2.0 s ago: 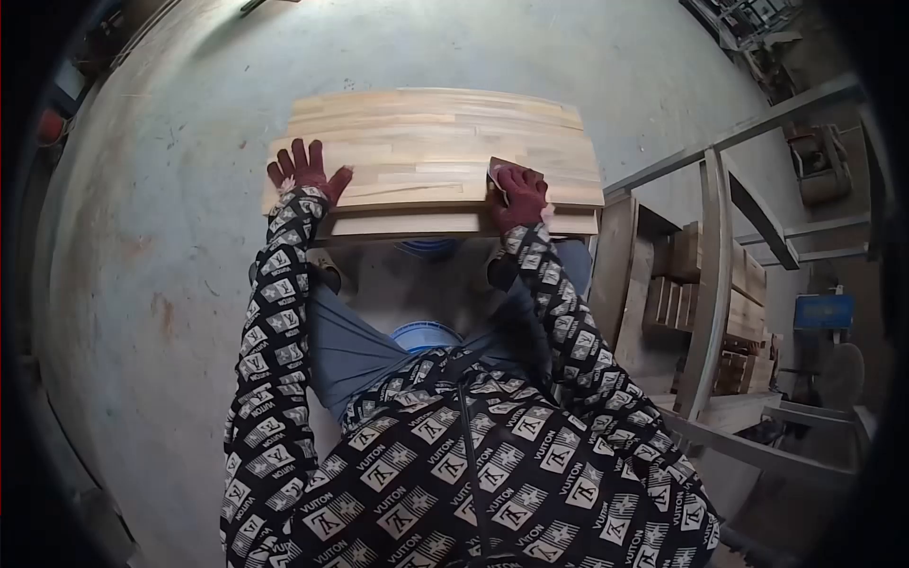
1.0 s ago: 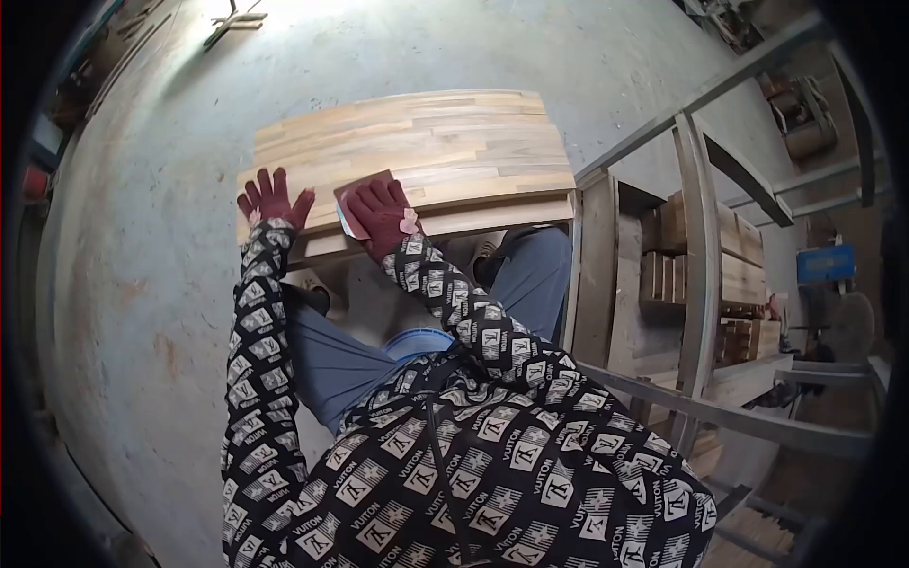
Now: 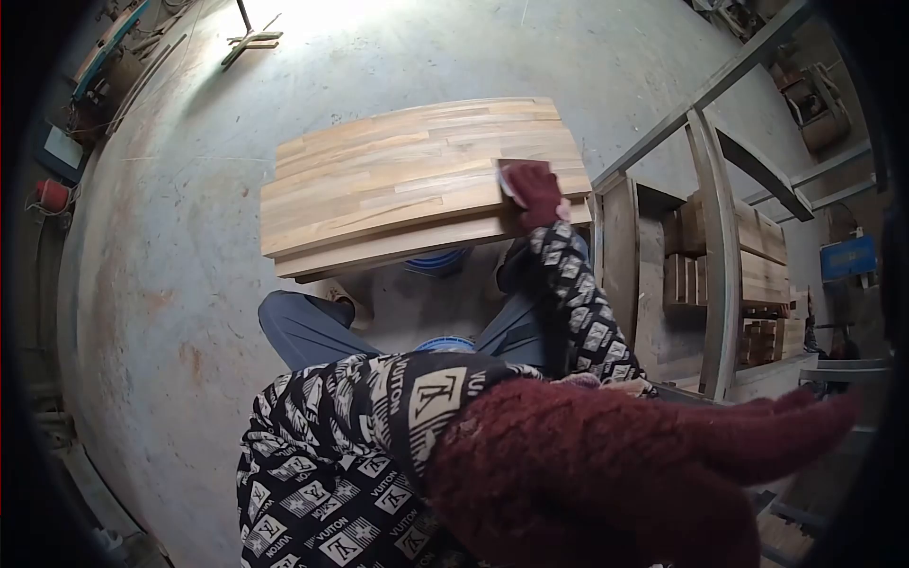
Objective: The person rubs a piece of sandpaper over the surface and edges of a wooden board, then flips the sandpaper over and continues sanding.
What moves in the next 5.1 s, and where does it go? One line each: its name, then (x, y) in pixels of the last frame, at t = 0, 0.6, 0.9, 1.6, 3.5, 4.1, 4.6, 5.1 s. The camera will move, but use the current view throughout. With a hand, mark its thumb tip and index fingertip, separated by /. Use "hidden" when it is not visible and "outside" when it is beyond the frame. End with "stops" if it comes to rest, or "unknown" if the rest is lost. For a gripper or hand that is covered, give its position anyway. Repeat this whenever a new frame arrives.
reddish-brown sandpaper sheet: (524, 180) (462, 193) (554, 172) (552, 169) (390, 207) (408, 152) (557, 134) (472, 185)
left hand: (590, 567)/(643, 559) (608, 503)/(676, 469) (551, 563)/(643, 534) outside/(662, 556) (329, 210)/(292, 194) (330, 210)/(295, 192) (325, 210)/(290, 193) (322, 213)/(294, 200)
right hand: (521, 205)/(511, 172) (468, 214)/(453, 182) (534, 190)/(534, 162) (542, 189)/(535, 163) (386, 234)/(371, 210) (398, 175)/(394, 154) (546, 147)/(543, 128) (462, 208)/(453, 182)

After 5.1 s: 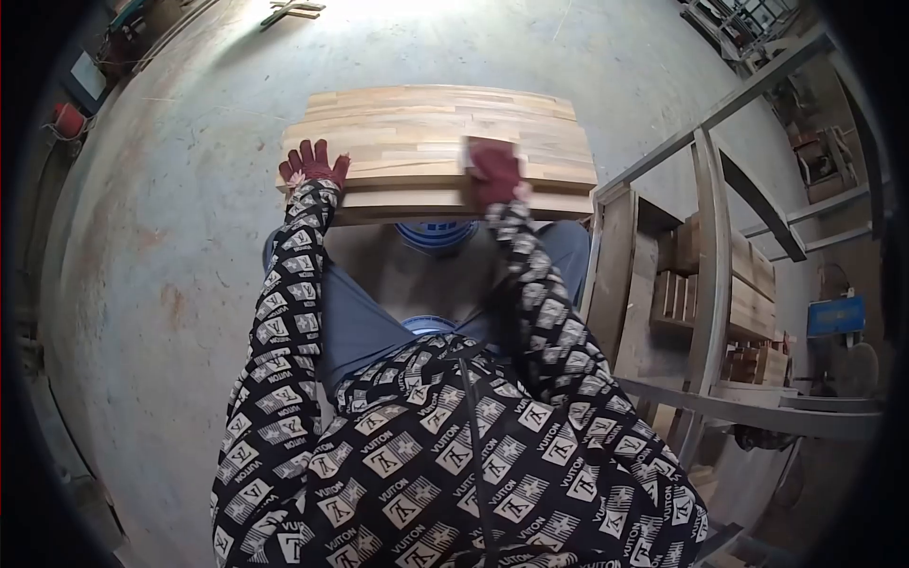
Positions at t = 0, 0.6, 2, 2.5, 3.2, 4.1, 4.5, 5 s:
reddish-brown sandpaper sheet: (491, 160) (390, 173) (469, 153) (581, 140) (548, 156) (579, 161) (398, 169) (556, 157)
left hand: (345, 161)/(320, 145) (342, 165)/(318, 149) (311, 142)/(286, 140) stops
right hand: (478, 181)/(475, 155) (382, 199)/(375, 176) (448, 177)/(456, 159) (568, 149)/(570, 131) (537, 175)/(537, 151) (560, 170)/(567, 157) (392, 200)/(386, 170) (539, 167)/(547, 154)

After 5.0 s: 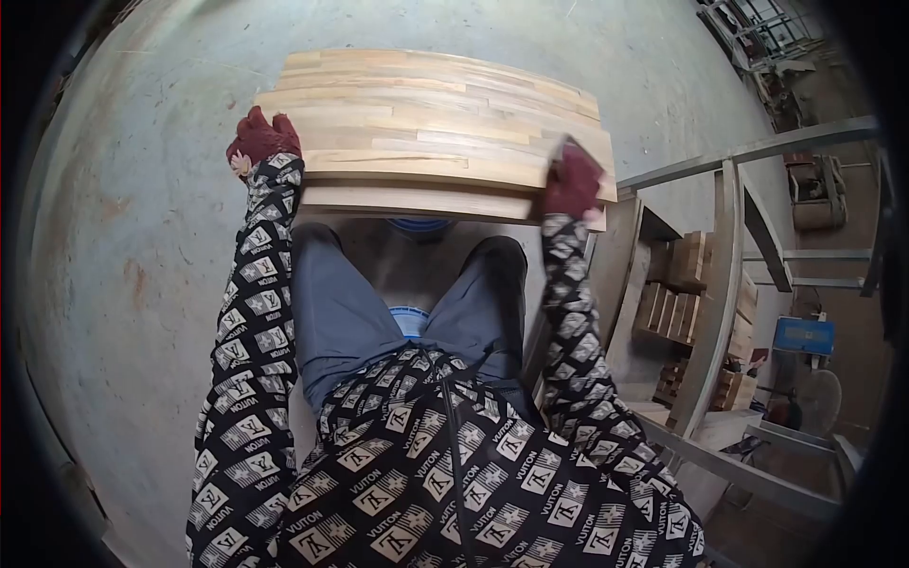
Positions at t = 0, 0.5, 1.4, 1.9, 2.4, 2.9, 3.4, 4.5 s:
reddish-brown sandpaper sheet: (577, 160) (534, 152) (594, 141) (420, 116) (503, 118) (598, 171) (412, 159) (594, 166)
right hand: (556, 169)/(567, 155) (522, 176)/(522, 147) (577, 145)/(585, 131) (402, 138)/(405, 107) (469, 128)/(477, 111) (583, 186)/(587, 164) (406, 204)/(392, 165) (568, 179)/(577, 157)

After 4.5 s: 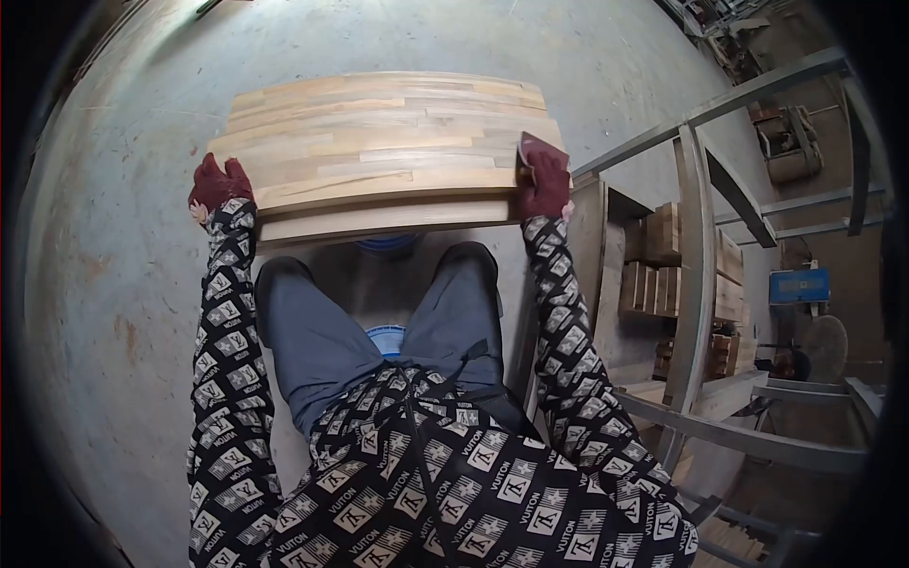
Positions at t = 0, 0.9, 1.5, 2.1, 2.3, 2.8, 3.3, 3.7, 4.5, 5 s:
reddish-brown sandpaper sheet: (541, 156) (532, 151) (508, 154) (408, 166) (539, 152) (342, 163) (428, 119) (446, 118) (511, 156) (325, 192)
right hand: (517, 174)/(522, 150) (511, 159)/(520, 143) (490, 175)/(496, 152) (404, 197)/(392, 167) (523, 161)/(527, 144) (332, 196)/(327, 169) (399, 142)/(408, 123) (428, 138)/(425, 114) (497, 181)/(498, 158) (325, 222)/(315, 185)

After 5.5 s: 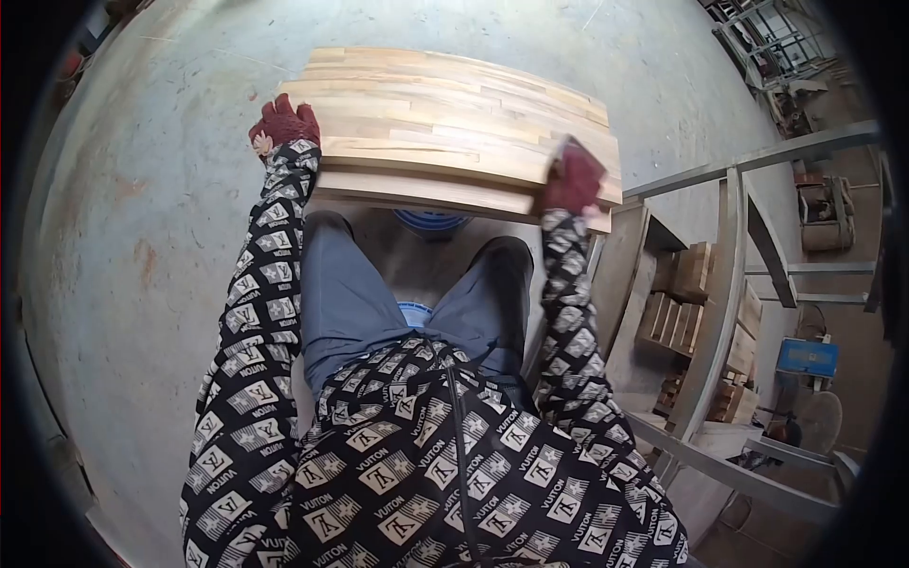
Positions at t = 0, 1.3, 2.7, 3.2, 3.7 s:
reddish-brown sandpaper sheet: (578, 160) (332, 134) (439, 136) (462, 101) (317, 86)
left hand: (304, 104)/(280, 97) (352, 160)/(356, 133) (457, 160)/(457, 140) (483, 99)/(476, 92) (346, 87)/(340, 77)
right hand: (555, 166)/(567, 153) (552, 137)/(559, 127) stops

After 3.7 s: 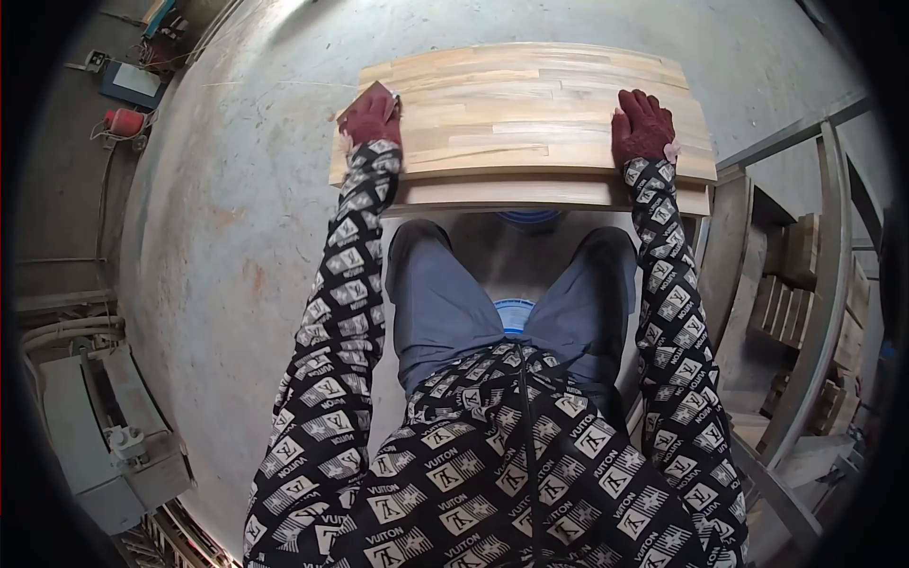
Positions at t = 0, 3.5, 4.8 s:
reddish-brown sandpaper sheet: (368, 108) (452, 144) (540, 145)
left hand: (396, 103)/(388, 94) (492, 166)/(476, 138) (559, 172)/(552, 130)

